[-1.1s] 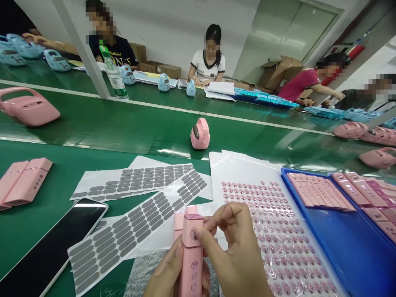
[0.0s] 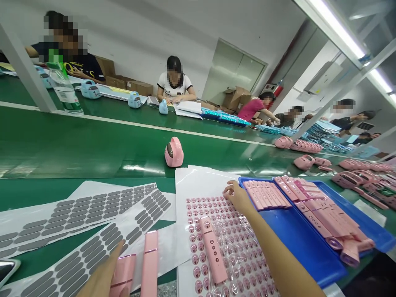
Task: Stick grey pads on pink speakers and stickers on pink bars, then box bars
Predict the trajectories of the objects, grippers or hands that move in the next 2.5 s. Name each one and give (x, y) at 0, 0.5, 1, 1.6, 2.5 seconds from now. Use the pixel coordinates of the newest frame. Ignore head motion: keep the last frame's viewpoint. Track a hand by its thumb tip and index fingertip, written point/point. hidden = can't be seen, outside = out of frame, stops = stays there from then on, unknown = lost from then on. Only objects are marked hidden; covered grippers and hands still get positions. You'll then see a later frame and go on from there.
pink bar with buttons: hidden (107, 290) outside (117, 294) (240, 245)
right hand: (222, 190)/(223, 186) (224, 185)/(233, 182) (159, 264)/(173, 243) (157, 259)/(171, 245) (230, 224)/(234, 214)

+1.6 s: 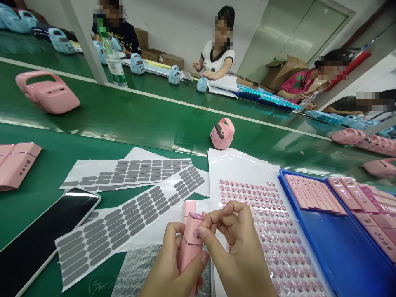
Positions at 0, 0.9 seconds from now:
pink bar with buttons: (191, 246) (293, 238)
right hand: (206, 225)/(220, 217) (274, 214)/(275, 205)

